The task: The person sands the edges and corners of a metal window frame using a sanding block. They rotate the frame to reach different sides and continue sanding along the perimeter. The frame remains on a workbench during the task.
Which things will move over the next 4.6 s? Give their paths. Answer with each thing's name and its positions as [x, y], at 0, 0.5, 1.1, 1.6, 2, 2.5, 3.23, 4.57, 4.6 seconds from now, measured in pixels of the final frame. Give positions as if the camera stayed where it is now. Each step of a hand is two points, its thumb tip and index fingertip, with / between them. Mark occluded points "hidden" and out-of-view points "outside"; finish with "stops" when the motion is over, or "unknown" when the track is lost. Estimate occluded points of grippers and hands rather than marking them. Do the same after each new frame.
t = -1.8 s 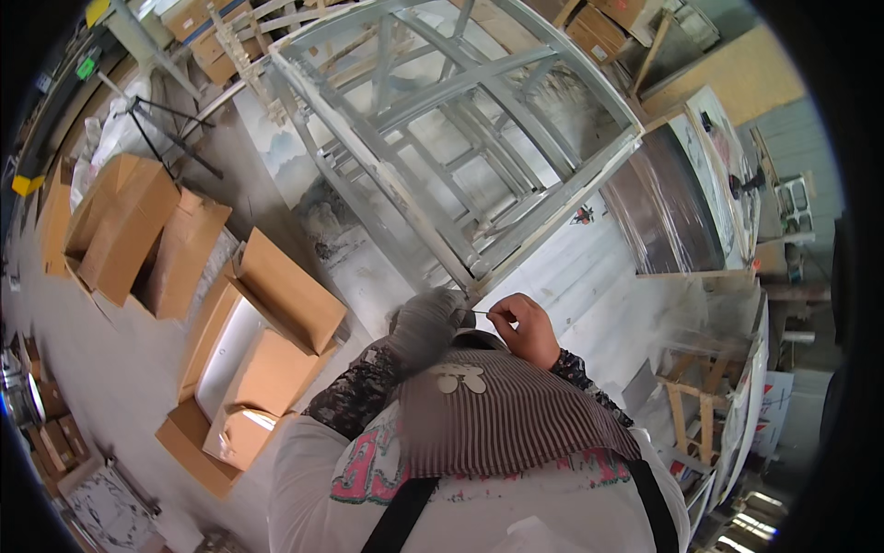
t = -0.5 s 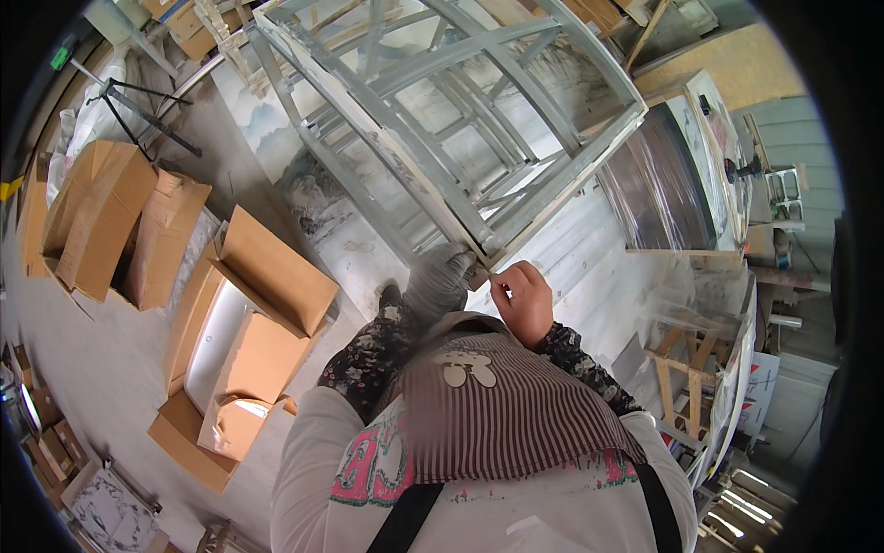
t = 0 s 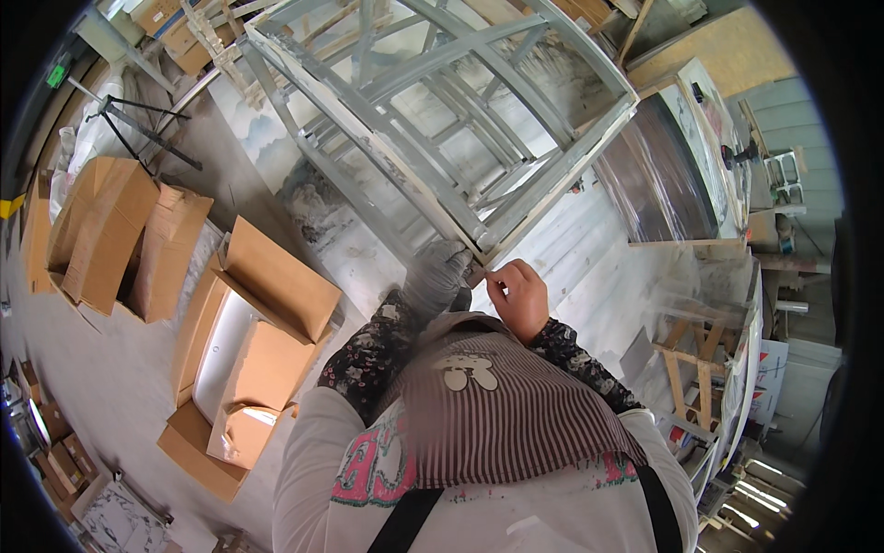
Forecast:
thin metal scraper blade: [479, 268] [479, 269] [476, 267] [473, 266] [467, 264] stops
left hand: [466, 269]/[468, 253] [469, 272]/[474, 253] [460, 265]/[458, 257] [453, 266]/[455, 254] [449, 264]/[453, 251] [450, 267]/[451, 253] [447, 264]/[448, 254] stops
right hand: [492, 279]/[494, 279] [490, 279]/[492, 279] [487, 282]/[487, 279] [484, 279]/[486, 277] [478, 278]/[482, 276] stops

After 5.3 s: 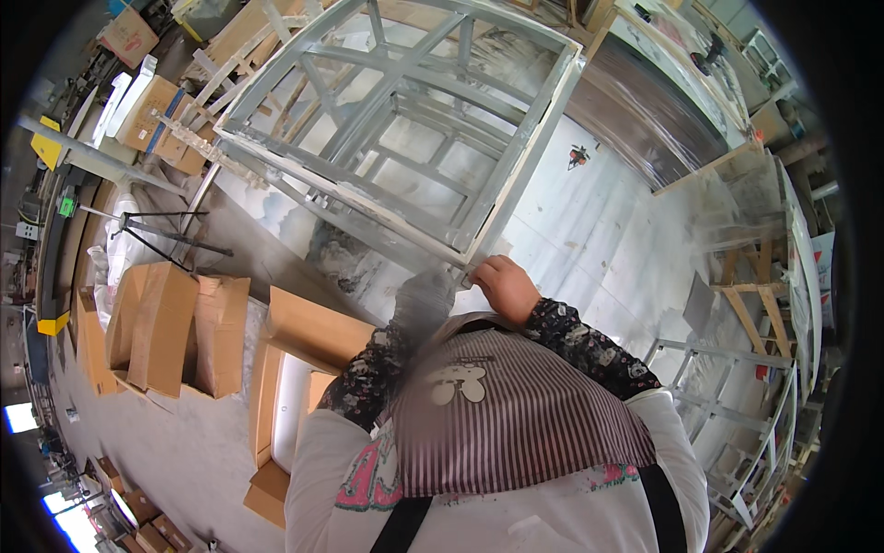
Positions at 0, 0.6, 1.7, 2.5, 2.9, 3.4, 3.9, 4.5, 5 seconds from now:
thin metal scraper blade: [464, 278] [467, 266] [461, 268] [460, 270] [462, 271] [462, 272] [485, 278] [500, 271] [495, 269]
left hand: [452, 283]/[445, 282] [459, 290]/[453, 278] [451, 286]/[449, 278] [452, 290]/[448, 285] [454, 284]/[450, 281] [453, 283]/[449, 277] [479, 299]/[464, 279] [422, 310]/[418, 303] [472, 288]/[460, 288]
right hand: [482, 283]/[476, 277] [477, 261]/[477, 255] [471, 264]/[471, 255] [477, 265]/[468, 261] [489, 269]/[469, 257] [489, 275]/[467, 259] [505, 274]/[501, 271] [519, 272]/[516, 269] [513, 274]/[511, 269]

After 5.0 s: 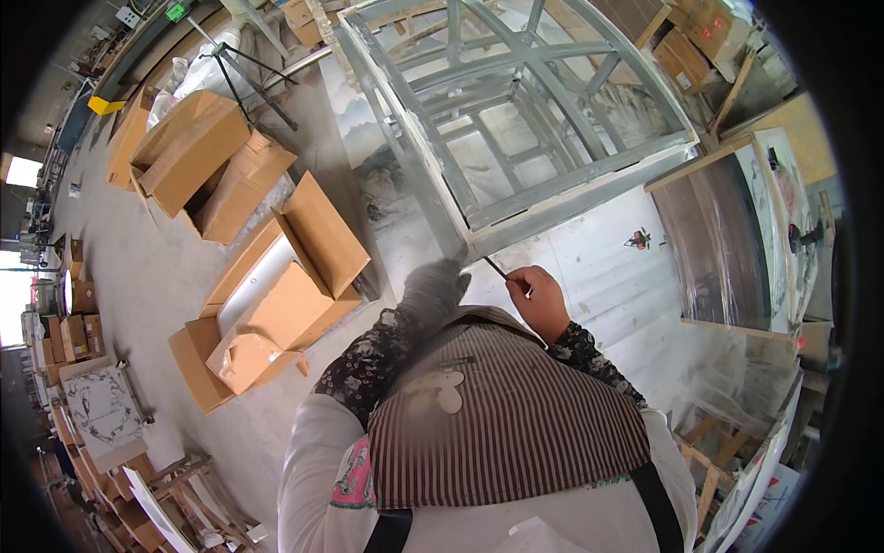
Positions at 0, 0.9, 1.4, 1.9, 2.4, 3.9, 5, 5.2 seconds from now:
thin metal scraper blade: [497, 270] [472, 300] [480, 301] [470, 296] [505, 315] [472, 263] [471, 268] [473, 273]
left hand: [467, 272]/[458, 266] [474, 313]/[466, 291] [473, 318]/[459, 301] [476, 314]/[477, 310] [511, 329]/[510, 328] [467, 279]/[474, 264] [469, 264]/[465, 266] [459, 265]/[463, 270]
right hand: [509, 285]/[511, 279] [481, 305]/[482, 300] [492, 305]/[495, 296] [556, 324]/[550, 322] [587, 347]/[584, 342] [484, 249]/[475, 262] [481, 256]/[471, 265] [476, 258]/[465, 268]

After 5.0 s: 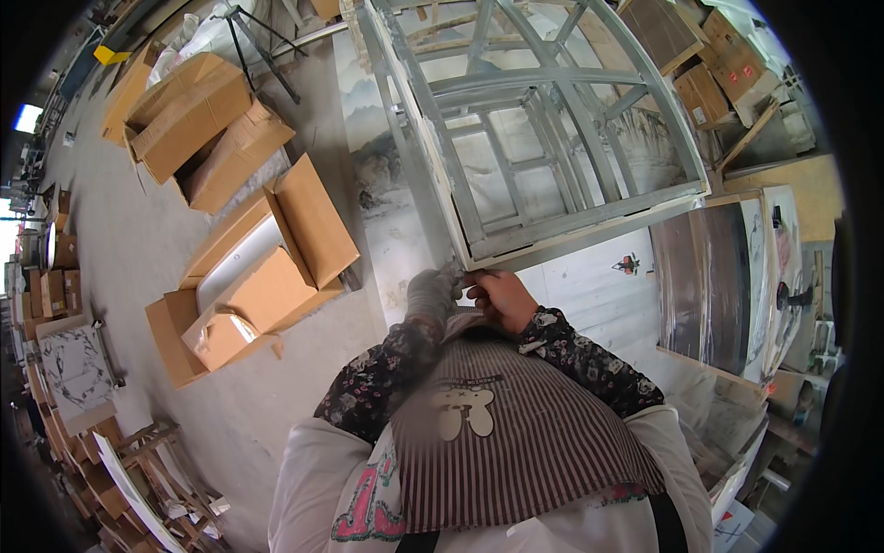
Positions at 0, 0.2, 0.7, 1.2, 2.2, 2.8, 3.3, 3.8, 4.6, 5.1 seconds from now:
thin metal scraper blade: [463, 283] [463, 289] [455, 290] [456, 289] [471, 299] [484, 303] [465, 302] [447, 283] [445, 264] [448, 266]
left hand: [461, 279]/[456, 279] [450, 279]/[453, 283] [450, 295]/[453, 289] [448, 303]/[454, 290] [451, 304]/[450, 311] [447, 314]/[447, 310] [438, 240]/[478, 200] [436, 221]/[467, 206] [470, 209]/[467, 204] [473, 212]/[468, 207]
right hand: [475, 276]/[464, 282] [470, 277]/[457, 284] [462, 281]/[455, 288] [460, 284]/[452, 295] [490, 296]/[482, 301] [483, 304]/[472, 307] [460, 308]/[446, 307] [438, 290]/[428, 293] [419, 264]/[438, 273] [427, 259]/[434, 268]

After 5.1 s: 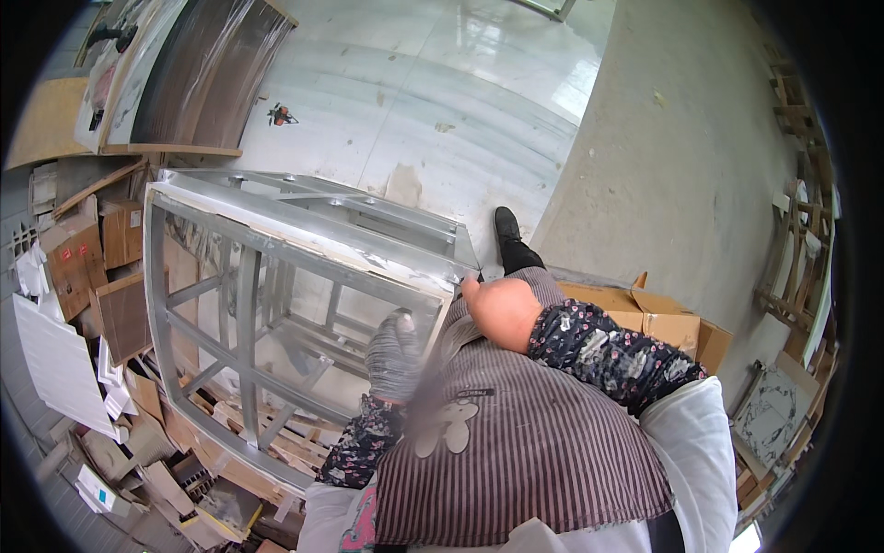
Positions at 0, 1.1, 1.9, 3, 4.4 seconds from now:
thin metal scraper blade: [461, 281] [454, 281] [460, 267] [477, 262] [467, 266]
left hand: [403, 318]/[404, 316] [403, 321]/[402, 317] [392, 316]/[394, 314] [392, 310]/[390, 305] [483, 285]/[476, 284]
right hand: [475, 303]/[475, 288] [474, 303]/[461, 287] [469, 296]/[457, 281] [492, 273]/[489, 261] [476, 246]/[466, 254]

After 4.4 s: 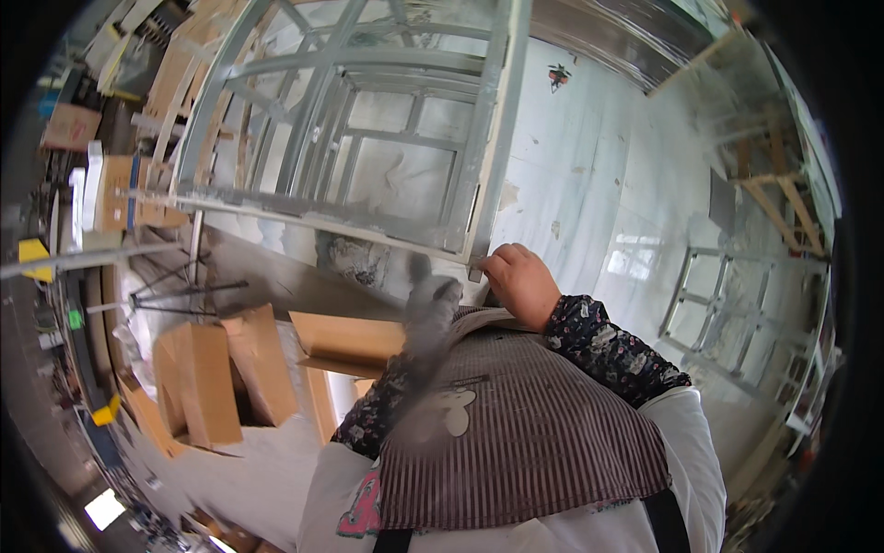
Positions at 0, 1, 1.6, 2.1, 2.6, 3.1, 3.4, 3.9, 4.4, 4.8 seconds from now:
thin metal scraper blade: [475, 271] [481, 268] [479, 266] [481, 266] [485, 266] [477, 266] [517, 279] [554, 290] [589, 242] [613, 118]
left hand: [456, 287]/[452, 280] [465, 268]/[461, 262] [465, 266]/[456, 255] [464, 267]/[457, 254] [475, 267]/[461, 256] [462, 268]/[452, 264] [460, 295]/[452, 294] [516, 289]/[506, 282] [551, 203]/[542, 197] [587, 86]/[582, 80]
right hand: [495, 278]/[487, 270] [497, 262]/[493, 260] [496, 261]/[495, 262] [493, 264]/[497, 263] [496, 261]/[495, 259] [493, 262]/[491, 262] [538, 283]/[538, 281] [570, 305]/[569, 302] [599, 257]/[600, 253] [630, 125]/[626, 121]

